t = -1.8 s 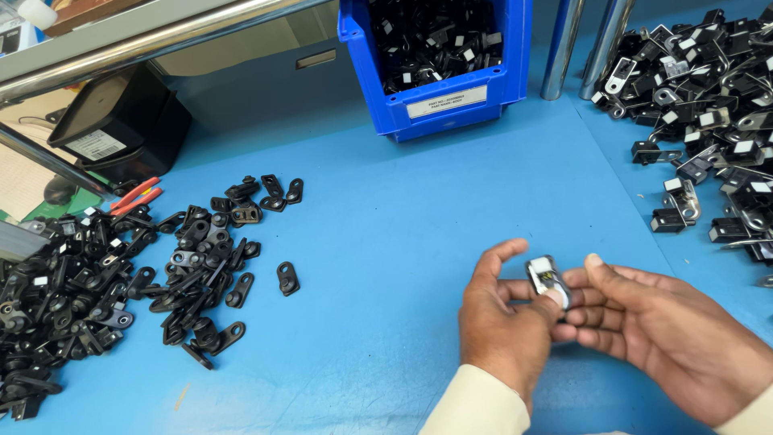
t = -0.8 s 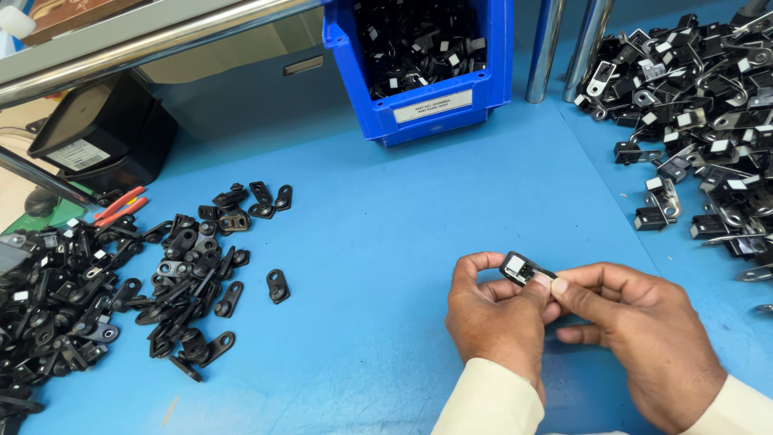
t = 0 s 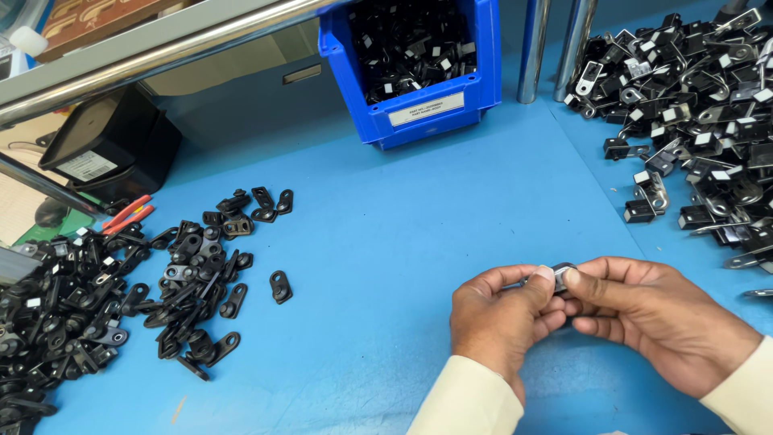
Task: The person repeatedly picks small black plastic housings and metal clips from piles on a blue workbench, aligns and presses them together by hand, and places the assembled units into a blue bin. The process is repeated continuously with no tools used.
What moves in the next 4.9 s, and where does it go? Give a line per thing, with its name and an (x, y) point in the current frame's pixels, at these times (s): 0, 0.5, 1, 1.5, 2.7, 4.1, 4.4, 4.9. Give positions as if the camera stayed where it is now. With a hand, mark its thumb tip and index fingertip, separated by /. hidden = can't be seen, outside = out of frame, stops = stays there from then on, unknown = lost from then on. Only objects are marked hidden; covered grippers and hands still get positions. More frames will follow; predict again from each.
black housing with metal clip: (556, 277) (542, 263) (524, 266) (520, 277) (527, 262) hidden hidden hidden
black plastic housing: (280, 286) (280, 286) (280, 286) (280, 286) (280, 286) (280, 286) (273, 263) (375, 239)
metal clip with black block: (641, 210) (641, 210) (641, 210) (641, 210) (641, 210) hidden hidden (619, 200)
metal clip with black block: (650, 186) (650, 186) (650, 186) (650, 186) (650, 186) hidden hidden (614, 170)
left hand: (548, 270)/(543, 271) (534, 260)/(528, 263) (519, 263)/(510, 268) (503, 271)/(506, 282) (518, 249)/(520, 268) (372, 276)/(373, 264) (258, 262)/(240, 255) (346, 244)/(355, 224)
right hand: (573, 273)/(559, 288) (570, 273)/(558, 265) (553, 272)/(536, 279) (556, 273)/(539, 288) (592, 265)/(579, 255) (399, 88)/(396, 69) (549, 175)/(548, 161) (588, 175)/(589, 156)

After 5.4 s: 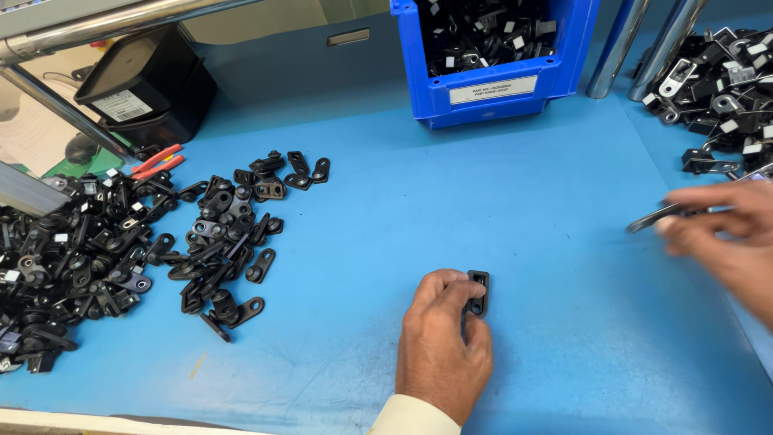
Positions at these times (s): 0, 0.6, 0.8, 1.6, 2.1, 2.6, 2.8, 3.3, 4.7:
black plastic housing: (477, 294) (487, 298) (498, 300) (573, 298) (566, 295) (576, 279) (575, 282) (583, 281) (579, 293)
metal clip with black block: (658, 217) (601, 238) (595, 239) (590, 291) (582, 296) (595, 276) (593, 282) (607, 277) (589, 293)
metal clip with black block: (713, 217) (699, 232) stops
left hand: (468, 319)/(478, 288) (476, 287)/(470, 286) (481, 287)/(479, 293) (564, 284)/(562, 299) (560, 282)/(561, 290) (589, 292)/(580, 267) (601, 306)/(564, 270) (607, 300)/(581, 271) (606, 323)/(587, 282)
right hand: (671, 228)/(680, 207) (600, 255)/(606, 221) (596, 256)/(602, 227) (595, 303)/(594, 276) (588, 309)/(582, 278) (607, 283)/(597, 265) (617, 285)/(608, 278) (611, 282)/(608, 273) (616, 317)/(602, 325)

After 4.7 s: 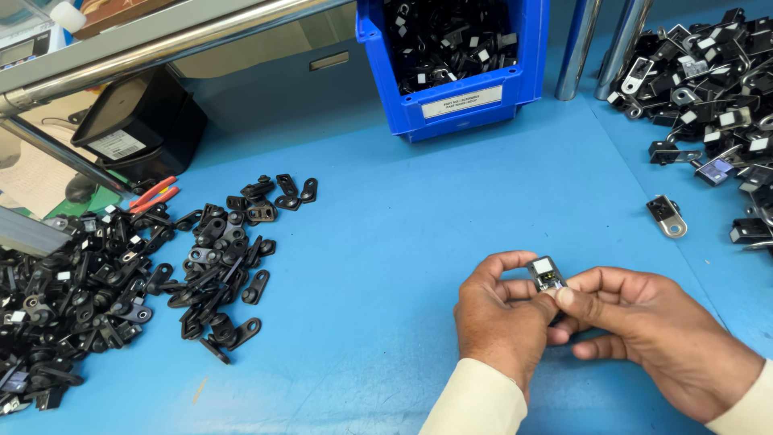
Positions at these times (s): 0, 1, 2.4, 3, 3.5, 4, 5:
black plastic housing: (546, 278) (556, 289) (557, 287) (572, 295) (550, 287) hidden hidden
metal clip with black block: (546, 274) (552, 290) (569, 288) (571, 296) (554, 291) hidden hidden
metal clip with black block: (665, 215) (665, 215) (665, 215) (665, 215) (665, 215) (665, 215) (621, 235)
black plastic housing: (255, 286) (255, 286) (255, 286) (255, 286) (255, 286) (255, 286) (444, 269)
left hand: (552, 297)/(537, 262) (570, 293)/(528, 284) (565, 284)/(542, 282) (552, 279)/(560, 293) (537, 295)/(528, 289) (389, 304)/(390, 295) (413, 265)/(422, 267)
right hand: (573, 294)/(565, 304) (596, 312)/(580, 304) (591, 294)/(581, 294) (600, 282)/(583, 281) (579, 288)/(568, 281) (466, 79)/(473, 62) (609, 244)/(602, 228)

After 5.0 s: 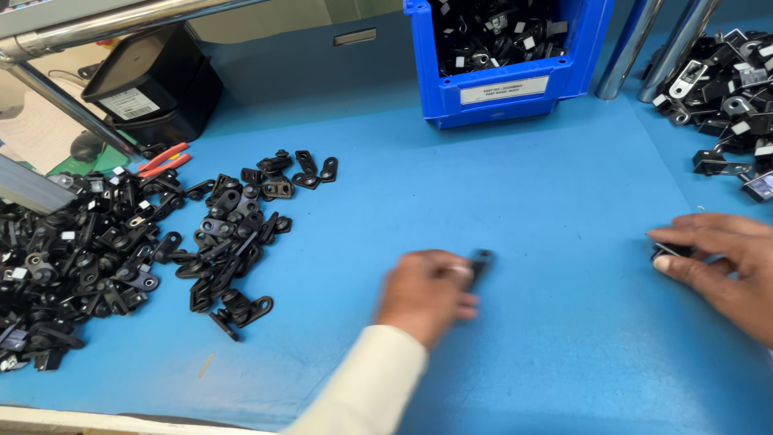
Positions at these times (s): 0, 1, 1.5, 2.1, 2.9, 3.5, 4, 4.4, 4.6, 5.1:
metal clip with black block: (670, 251) (658, 317) (654, 327) (653, 329) (650, 328) (658, 341) (654, 341) (659, 336) (651, 337) (664, 349)
black plastic housing: (476, 269) (648, 340) (643, 336) (637, 332) (635, 329) (649, 355) (647, 349) (644, 346) (642, 345) (634, 341)
left hand: (461, 267)/(469, 269) (626, 322)/(621, 342) (635, 350)/(624, 353) (645, 351)/(624, 354) (644, 347)/(633, 336) (644, 354)/(640, 344) (644, 348)/(635, 349) (662, 371)/(646, 367) (660, 361)/(645, 346) (661, 370)/(614, 332)
right hand: (668, 262)/(658, 244) (672, 341)/(666, 299) (663, 352)/(661, 314) (660, 352)/(661, 314) (656, 346)/(651, 316) (675, 344)/(663, 324) (666, 355)/(656, 329) (665, 347)/(658, 329) (668, 346)/(659, 329) (661, 351)/(662, 333)

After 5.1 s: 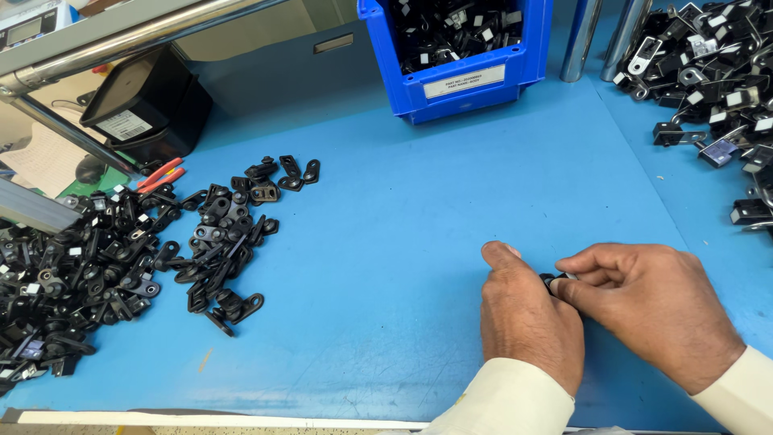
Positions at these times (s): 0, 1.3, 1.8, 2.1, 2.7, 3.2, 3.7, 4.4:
metal clip with black block: (559, 280) (538, 255) (533, 241) (546, 250) (536, 255) (541, 255) (559, 263) (596, 282)
black plastic housing: (548, 282) hidden (522, 242) (547, 253) (534, 256) (540, 256) (563, 263) (586, 282)
left hand: (547, 294)/(514, 268) (534, 288)/(511, 257) (530, 260)/(509, 230) (548, 256)/(538, 228) (531, 263)/(526, 230) (546, 266)/(529, 239) (582, 265)/(539, 258) (602, 283)/(584, 276)
right hand: (561, 285)/(568, 271) (544, 252)/(539, 251) (551, 240)/(548, 233) (565, 242)/(561, 264) (559, 259)/(559, 244) (574, 271)/(563, 277) (603, 278)/(588, 278) (613, 278)/(601, 293)

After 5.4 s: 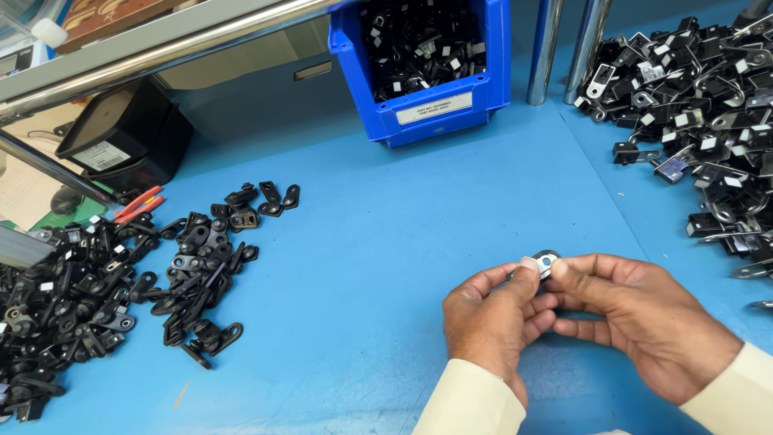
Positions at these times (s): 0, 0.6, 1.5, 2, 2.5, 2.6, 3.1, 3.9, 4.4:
black plastic housing: (541, 263) (534, 261) (549, 262) (545, 273) (539, 278) (532, 279) hidden hidden hidden
black plastic housing: hidden hidden hidden hidden hidden hidden hidden (267, 233) (337, 266)
black plastic housing: (248, 253) (248, 253) (248, 253) (248, 253) (248, 253) (248, 253) (248, 253) (224, 235) (194, 233)
left hand: (529, 259)/(531, 271) (536, 259)/(520, 262) (541, 264)/(540, 273) (542, 275)/(535, 282) (537, 294)/(529, 285) (524, 294)/(518, 282) (321, 283)/(326, 273) (258, 242)/(267, 231) (306, 266)/(309, 249)
right hand: (563, 268)/(548, 284) (563, 273)/(545, 281) (565, 273)/(558, 290) (593, 269)/(572, 252) (572, 271)/(561, 268) (561, 268)/(553, 262) (396, 61)/(402, 38) (543, 165)/(548, 150) (512, 142)/(519, 124)

